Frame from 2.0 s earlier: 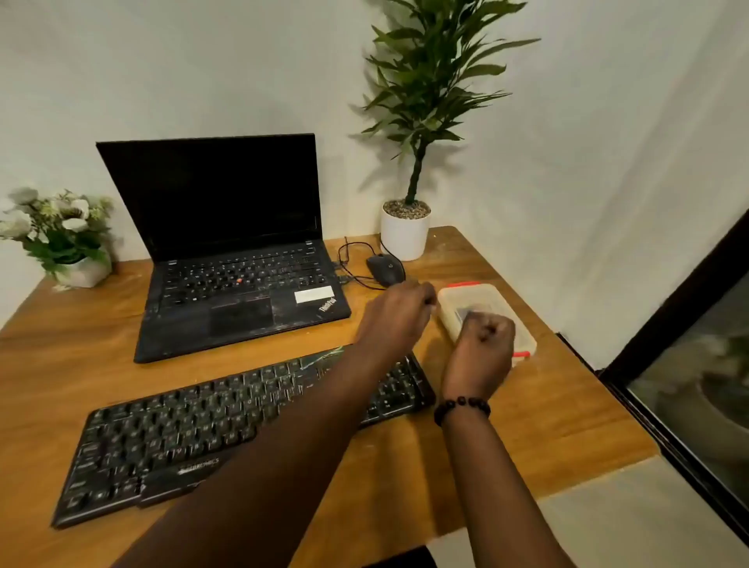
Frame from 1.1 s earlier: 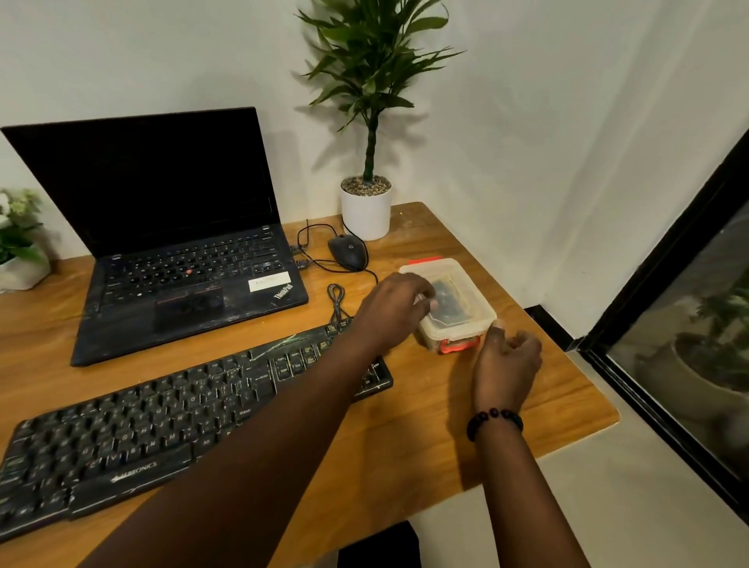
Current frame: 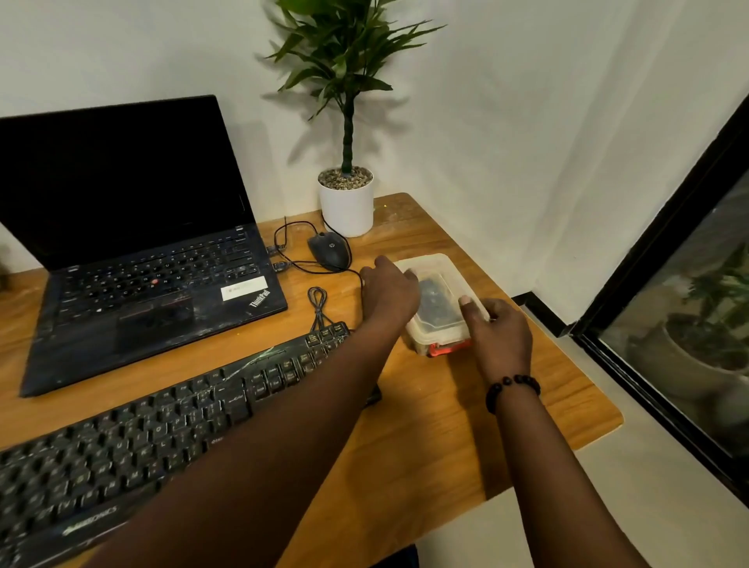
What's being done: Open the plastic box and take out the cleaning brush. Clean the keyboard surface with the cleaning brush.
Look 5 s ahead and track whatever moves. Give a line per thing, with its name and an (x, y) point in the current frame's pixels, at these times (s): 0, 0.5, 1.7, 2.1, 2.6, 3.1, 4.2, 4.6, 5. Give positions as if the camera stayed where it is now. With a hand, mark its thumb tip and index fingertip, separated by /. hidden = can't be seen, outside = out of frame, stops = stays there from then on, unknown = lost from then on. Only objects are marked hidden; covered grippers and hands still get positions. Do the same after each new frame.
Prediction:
translucent plastic lid: (439, 297) (464, 273) (531, 369) stops
black cleaning brush: hidden hidden (425, 305) (417, 292) (425, 293) (401, 329) (391, 381) (399, 383) (405, 392)
left hand: (406, 265)/(387, 266) (400, 253)/(401, 247) (417, 322)/(397, 307) (410, 318)/(401, 308) (394, 240)/(414, 273) (399, 255)/(402, 282) (355, 376)/(366, 356) (328, 414)/(314, 341) (283, 450)/(260, 341)
right hand: (465, 296)/(477, 298) (507, 269)/(525, 264) (450, 305)/(453, 294) (420, 303)/(440, 294) (428, 282)/(412, 283) (380, 339)/(390, 300) (360, 382)/(354, 356) (371, 380)/(391, 341) (382, 386)/(401, 372)

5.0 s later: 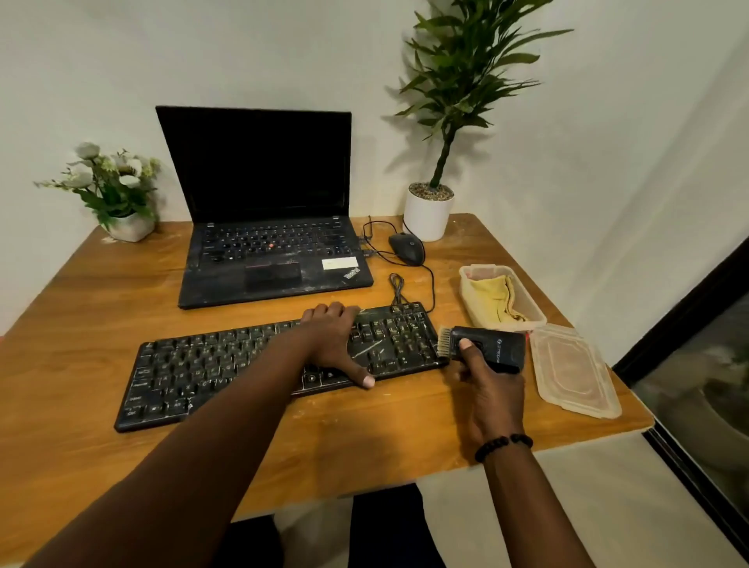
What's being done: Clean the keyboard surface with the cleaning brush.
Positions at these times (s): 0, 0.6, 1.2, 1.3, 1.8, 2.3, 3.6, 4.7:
black cleaning brush: (483, 348) (482, 350) (455, 328) (450, 322) (448, 326) (466, 332) (475, 385) (463, 344)
black external keyboard: (284, 363) (274, 395) stops
left hand: (373, 382)/(357, 302) (366, 415)/(357, 325) (382, 427)/(374, 330) stops
right hand: (464, 343)/(479, 336) (457, 352)/(472, 348) (439, 344)/(449, 325) (435, 341)/(444, 322) (437, 350)/(444, 329) (447, 355)/(455, 333) (450, 398)/(465, 379) (448, 364)/(455, 340)

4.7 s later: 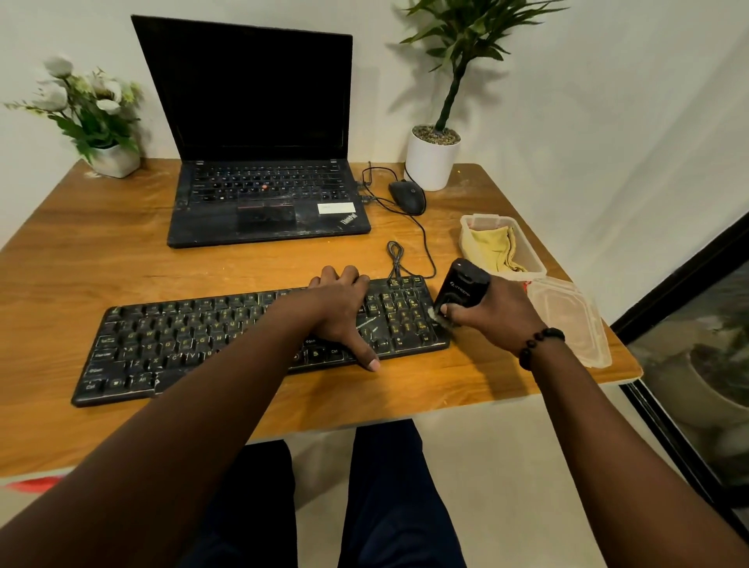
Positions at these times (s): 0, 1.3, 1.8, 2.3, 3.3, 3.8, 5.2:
black cleaning brush: (460, 289) (420, 244) (404, 243) (403, 250) (393, 258) (397, 262) (406, 263)
right hand: (444, 308)/(452, 286) (407, 268)/(418, 247) (395, 267)/(402, 244) (403, 273)/(406, 250) (395, 276)/(394, 253) (398, 286)/(391, 260) (404, 286)/(406, 262)

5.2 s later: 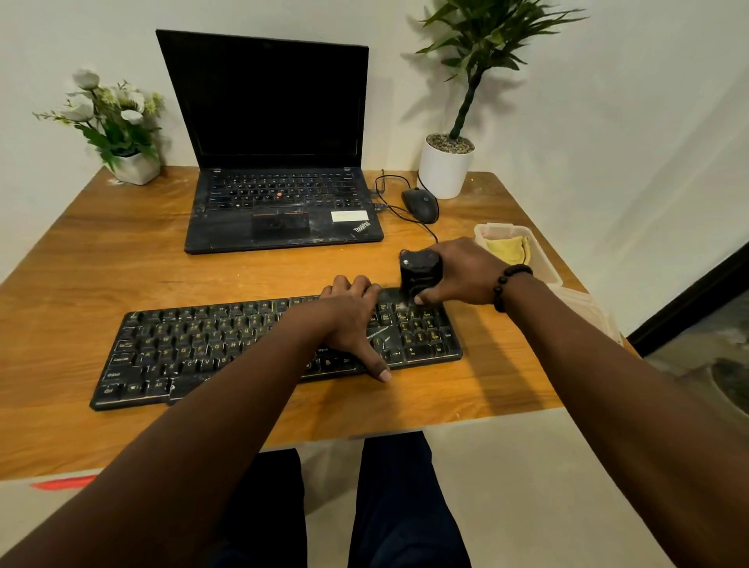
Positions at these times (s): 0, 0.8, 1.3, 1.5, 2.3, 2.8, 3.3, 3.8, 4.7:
black cleaning brush: (419, 273) (415, 282) (411, 276) (413, 280) (427, 275) (435, 288) (448, 291) (460, 305) (433, 327)
right hand: (417, 296)/(420, 271) (411, 309)/(415, 280) (399, 301)/(406, 278) (402, 303)/(410, 281) (410, 297)/(418, 277) (416, 313)/(424, 290) (427, 313)/(437, 295) (437, 323)/(447, 302) (412, 347)/(421, 320)

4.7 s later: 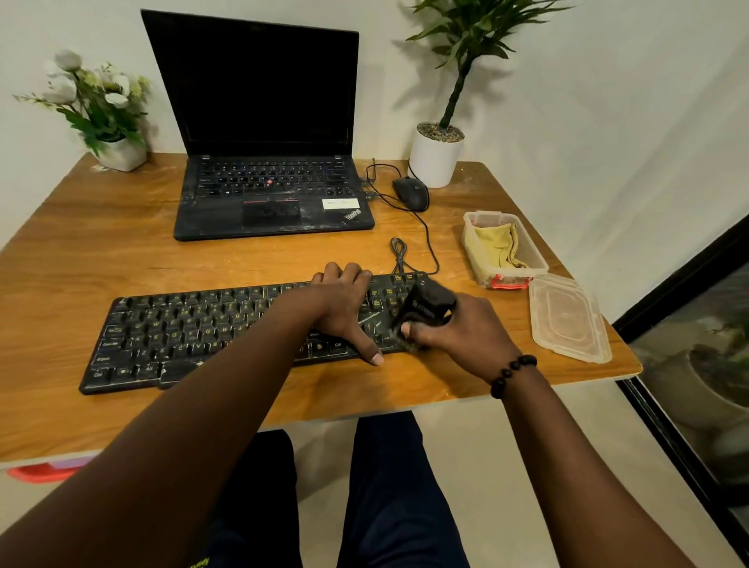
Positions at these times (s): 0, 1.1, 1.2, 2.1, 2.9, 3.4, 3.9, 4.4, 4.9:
black cleaning brush: (424, 309) (410, 271) (429, 253) (383, 246) (378, 252) (372, 249) (358, 248) (351, 243) (355, 253)
left hand: (380, 360)/(372, 271) (378, 361)/(371, 270) (379, 360)/(372, 269) (353, 360)/(341, 278) (333, 359)/(331, 271) stops
right hand: (404, 329)/(412, 303) (395, 288)/(413, 267) (408, 269)/(424, 253) (372, 266)/(381, 239) (369, 274)/(373, 250) (363, 271)/(368, 248) (350, 271)/(355, 247) (347, 266)/(352, 241) (357, 275)/(355, 252)

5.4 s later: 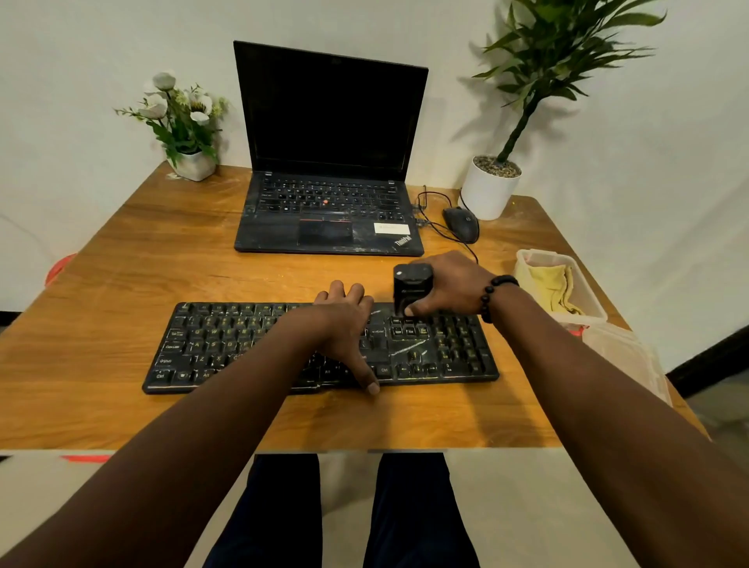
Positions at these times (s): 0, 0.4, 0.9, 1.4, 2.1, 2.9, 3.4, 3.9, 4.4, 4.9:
black cleaning brush: (412, 287) (423, 298) (447, 292) (452, 282) (461, 290) (443, 305) (458, 292) (427, 306) (432, 317) (440, 303)
left hand: (376, 389)/(374, 299) (376, 390)/(374, 298) (374, 389)/(373, 300) (376, 391)/(375, 297) (390, 393)/(386, 300) stops
right hand: (407, 312)/(408, 288) (411, 321)/(426, 303) (425, 304)/(438, 293) (423, 296)/(435, 284) (434, 300)/(446, 292) (419, 322)/(427, 313) (433, 302)/(444, 292) (407, 323)/(421, 319) (409, 335)/(423, 329) (419, 321)/(436, 308)

